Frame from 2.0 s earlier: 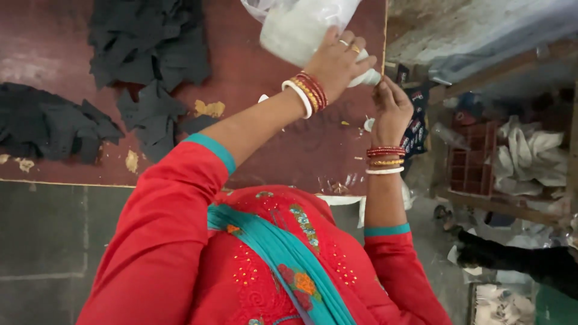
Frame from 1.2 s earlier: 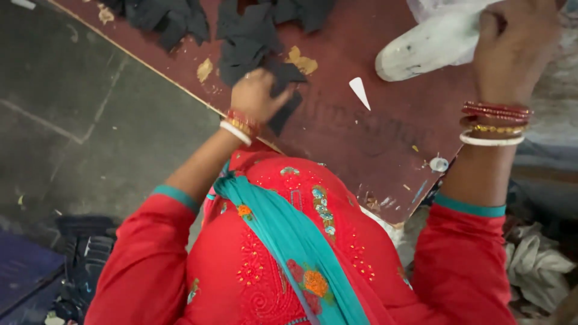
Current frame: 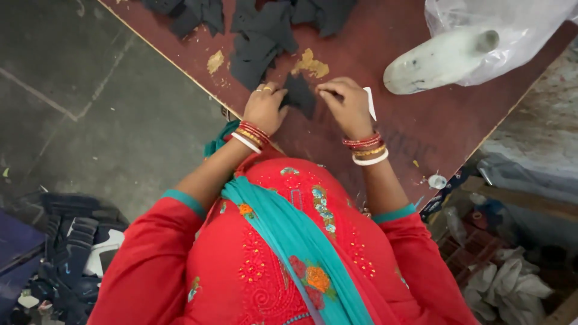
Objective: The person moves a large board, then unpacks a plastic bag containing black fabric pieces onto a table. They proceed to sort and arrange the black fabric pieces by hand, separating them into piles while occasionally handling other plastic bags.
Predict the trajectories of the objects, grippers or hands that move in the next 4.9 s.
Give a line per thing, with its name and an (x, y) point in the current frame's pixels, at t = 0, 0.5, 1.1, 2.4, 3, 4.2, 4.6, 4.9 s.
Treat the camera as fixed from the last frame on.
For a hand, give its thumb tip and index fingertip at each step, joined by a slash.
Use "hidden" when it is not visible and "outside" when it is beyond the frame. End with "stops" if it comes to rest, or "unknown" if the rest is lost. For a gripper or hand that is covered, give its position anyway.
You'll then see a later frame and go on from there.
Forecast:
black fabric piece: (299, 93) (285, 92) hidden hidden hidden hidden hidden hidden
black fabric piece: hidden hidden (288, 104) (295, 88) (291, 102) hidden hidden hidden
black fabric piece: hidden hidden hidden hidden hidden (276, 59) (286, 73) (280, 81)
left hand: (287, 107)/(283, 89) (281, 107)/(280, 91) (262, 91)/(255, 84) (298, 100)/(294, 85) (281, 113)/(278, 91) (241, 69)/(259, 52) (273, 88)/(274, 72) (273, 88)/(274, 73)
right hand: (323, 92)/(321, 87) (299, 109)/(295, 103) (312, 105)/(310, 99) (336, 112)/(335, 105) (311, 96)/(309, 90) (322, 109)/(320, 102) (310, 97)/(307, 90) (290, 75)/(287, 70)

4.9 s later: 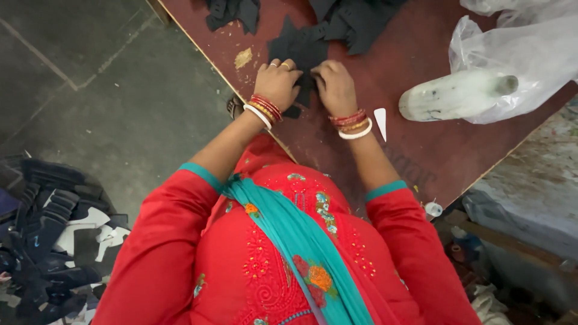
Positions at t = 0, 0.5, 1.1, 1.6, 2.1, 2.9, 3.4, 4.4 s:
black fabric piece: (292, 110) (292, 110) (303, 118) (275, 119) hidden hidden hidden hidden
black fabric piece: hidden hidden hidden hidden (304, 90) (289, 91) (282, 99) hidden
black fabric piece: hidden hidden hidden hidden hidden (292, 132) (292, 132) (322, 113)
left hand: (297, 88)/(300, 74) (276, 59)/(256, 15) (289, 123)/(278, 104) (282, 118)/(277, 103) (280, 38)/(261, 7) (280, 107)/(274, 82) (281, 110)/(270, 68) (304, 110)/(315, 101)
right hand: (317, 79)/(315, 74) (349, 113)/(348, 107) (323, 108)/(321, 101) (293, 115)/(286, 107) (342, 124)/(341, 116) (306, 100)/(303, 94) (298, 111)/(291, 105) (347, 107)/(345, 100)

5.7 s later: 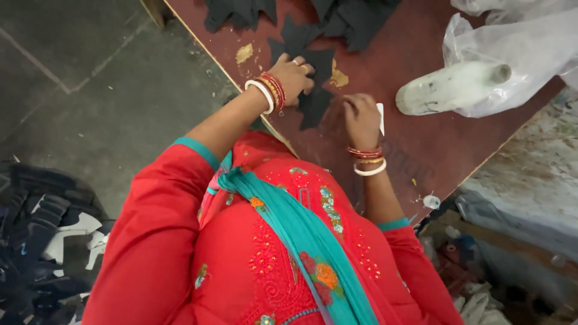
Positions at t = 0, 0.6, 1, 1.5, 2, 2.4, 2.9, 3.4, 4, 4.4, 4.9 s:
black fabric piece: hidden (303, 53) (315, 75) (316, 81) hidden hidden hidden hidden hidden hidden hidden
black fabric piece: hidden hidden (300, 94) (300, 94) (290, 87) (277, 74) (263, 89) hidden hidden hidden hidden
black fabric piece: hidden hidden hidden hidden (305, 53) (305, 53) (305, 53) (305, 53) (321, 91) (319, 90) (309, 90)
left hand: (294, 103)/(304, 93) outside (304, 82)/(300, 64) (301, 87)/(301, 73) (288, 122)/(295, 104) (260, 91)/(246, 66) (261, 97)/(257, 82) (285, 71)/(281, 46) (298, 92)/(317, 68) (296, 100)/(295, 90) (289, 94)/(288, 85)
right hand: (345, 103)/(346, 98) (355, 112)/(357, 107) (327, 99)/(328, 93) (316, 103)/(316, 97) (336, 111)/(339, 103) (310, 101)/(311, 95) (275, 94)/(274, 88) (327, 113)/(329, 105) (337, 111)/(339, 103) (314, 107)/(314, 101) (324, 123)/(325, 116)

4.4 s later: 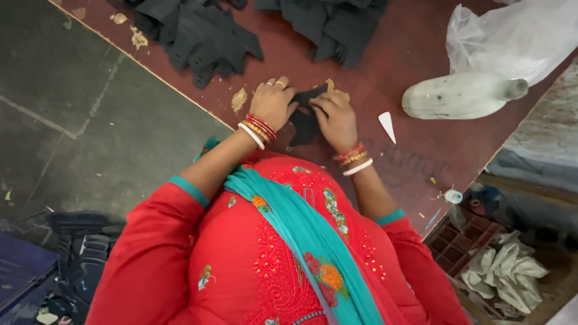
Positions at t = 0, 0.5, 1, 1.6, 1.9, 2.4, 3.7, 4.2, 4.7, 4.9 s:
black fabric piece: (304, 129) (304, 129) (307, 132) (302, 122) (189, 43) hidden hidden hidden hidden hidden
black fabric piece: hidden hidden hidden hidden hidden hidden (291, 81) (283, 83) (279, 86) hidden
left hand: (296, 104)/(293, 95) (287, 100)/(284, 92) (295, 130)/(299, 113) (290, 125)/(291, 111) (215, 47)/(199, 29) (336, 16)/outside (274, 88)/(275, 70) (276, 98)/(275, 76) (273, 98)/(271, 77) (238, 63)/(215, 34)
right hand: (315, 107)/(313, 101) (328, 121)/(327, 114) (321, 125)/(319, 119) (312, 140)/(309, 134) (324, 123)/(323, 115) (333, 120)/(335, 112) (310, 110)/(308, 103) (294, 95)/(292, 88) (290, 110)/(286, 104) (310, 101)/(308, 93)

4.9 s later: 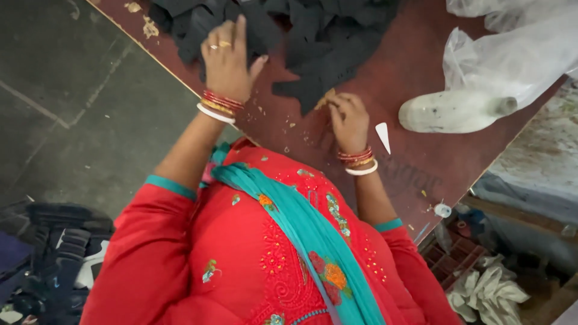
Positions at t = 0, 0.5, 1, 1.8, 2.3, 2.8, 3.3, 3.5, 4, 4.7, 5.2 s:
black fabric piece: hidden hidden (320, 82) (311, 84) (309, 109) (298, 105) (234, 47) hidden hidden hidden hidden
black fabric piece: hidden hidden hidden hidden (317, 73) (317, 73) (317, 73) (317, 73) (310, 104) hidden hidden
black fabric piece: hidden hidden hidden hidden hidden hidden hidden hidden (326, 92) (326, 92) (335, 104)
left hand: (267, 63)/(249, 32) (288, 95)/(286, 82) (270, 51)/(260, 20) (292, 84)/(302, 57) (293, 114)/(304, 98) (294, 113)/(297, 99) (252, 58)/(243, 43) (300, 67)/(298, 40) (303, 110)/(309, 96) (292, 61)/(296, 42) (323, 100)/(336, 84)
right hand: (330, 108)/(328, 100) (304, 89)/(303, 83) (340, 114)/(341, 106) (339, 113)/(339, 106) (339, 117)/(339, 109) (309, 110)/(306, 103) (344, 123)/(344, 117) (342, 112)/(341, 105) (320, 105)/(320, 98) (345, 108)/(347, 102) (359, 105)/(361, 99)

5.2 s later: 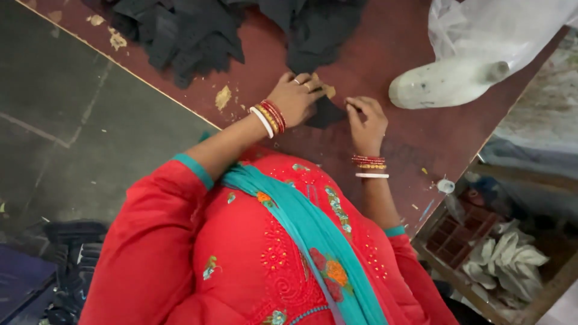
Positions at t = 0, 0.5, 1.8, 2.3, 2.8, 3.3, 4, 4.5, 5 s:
black fabric piece: (323, 112) (323, 91) hidden hidden hidden hidden hidden hidden hidden
black fabric piece: hidden hidden (302, 81) (291, 85) (280, 84) (273, 95) hidden hidden hidden
left hand: (314, 108)/(324, 90) (308, 104)/(315, 90) (236, 66)/(228, 50) (285, 121)/(284, 112) (276, 104)/(269, 90) (274, 106)/(263, 99) (300, 136)/(302, 123) (298, 131)/(295, 115) (276, 110)/(265, 91)
right hand: (350, 106)/(351, 100) (334, 92)/(334, 86) (354, 116)/(354, 110) (340, 107)/(341, 100) (299, 91)/(297, 86) (279, 93)/(273, 86) (338, 101)/(336, 94) (312, 113)/(308, 107) (343, 125)/(343, 119)

